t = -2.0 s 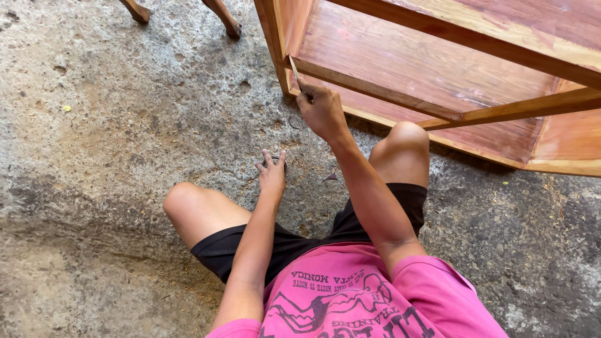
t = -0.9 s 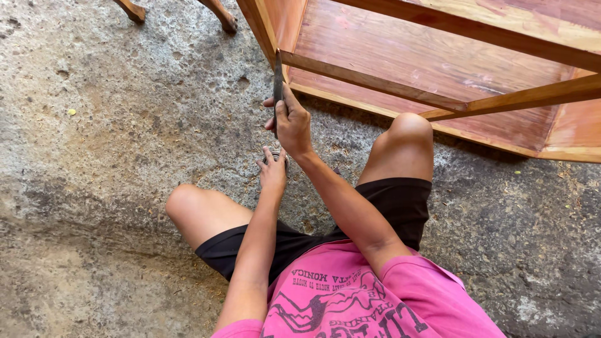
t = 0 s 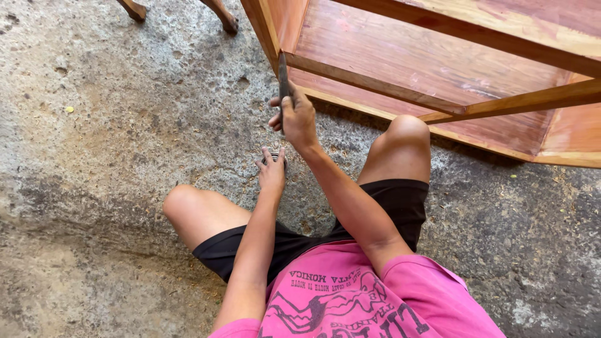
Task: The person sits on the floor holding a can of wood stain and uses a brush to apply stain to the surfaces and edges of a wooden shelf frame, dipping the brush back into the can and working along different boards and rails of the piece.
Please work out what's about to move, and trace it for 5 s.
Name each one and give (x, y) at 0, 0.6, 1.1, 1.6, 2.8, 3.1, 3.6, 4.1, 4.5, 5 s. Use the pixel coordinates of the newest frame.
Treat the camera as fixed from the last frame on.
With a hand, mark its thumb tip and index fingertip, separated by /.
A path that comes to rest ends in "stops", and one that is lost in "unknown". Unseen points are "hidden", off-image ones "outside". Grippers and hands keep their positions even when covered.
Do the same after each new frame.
dark knife-like applicator tool: (285, 90) (352, 94) (330, 136) (353, 117) (372, 132) (450, 137) (369, 116) (324, 59) (326, 57) (333, 48)
right hand: (290, 96)/(290, 76) (339, 110)/(353, 89) (326, 145)/(336, 129) (351, 129)/(357, 110) (369, 145)/(374, 133) (451, 147)/(458, 131) (373, 125)/(373, 113) (332, 58)/(318, 55) (331, 56)/(316, 52) (338, 51)/(319, 49)

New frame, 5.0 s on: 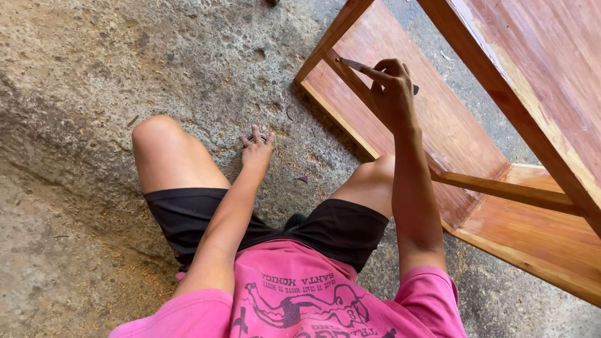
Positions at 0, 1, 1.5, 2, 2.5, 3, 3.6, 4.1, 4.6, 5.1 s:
dark knife-like applicator tool: (374, 74) (370, 70) (372, 68) (368, 70) (366, 70) (320, 129) (326, 121) (316, 128) (322, 127) (325, 134)
left hand: (260, 153)/(273, 131) (258, 151)/(273, 129) (257, 154)/(273, 131) (260, 152)/(273, 130) (260, 152)/(274, 129) (260, 146)/(273, 126) (259, 146)/(271, 122) (259, 144)/(266, 122) (265, 138)/(269, 117) (257, 145)/(267, 128)
right hand: (376, 79)/(362, 68) (372, 76)/(362, 64) (370, 73)/(362, 62) (368, 76)/(359, 65) (368, 72)/(358, 65) (322, 136)/(322, 127) (327, 127)/(326, 119) (318, 136)/(317, 129) (326, 134)/(327, 126) (325, 142)/(326, 134)

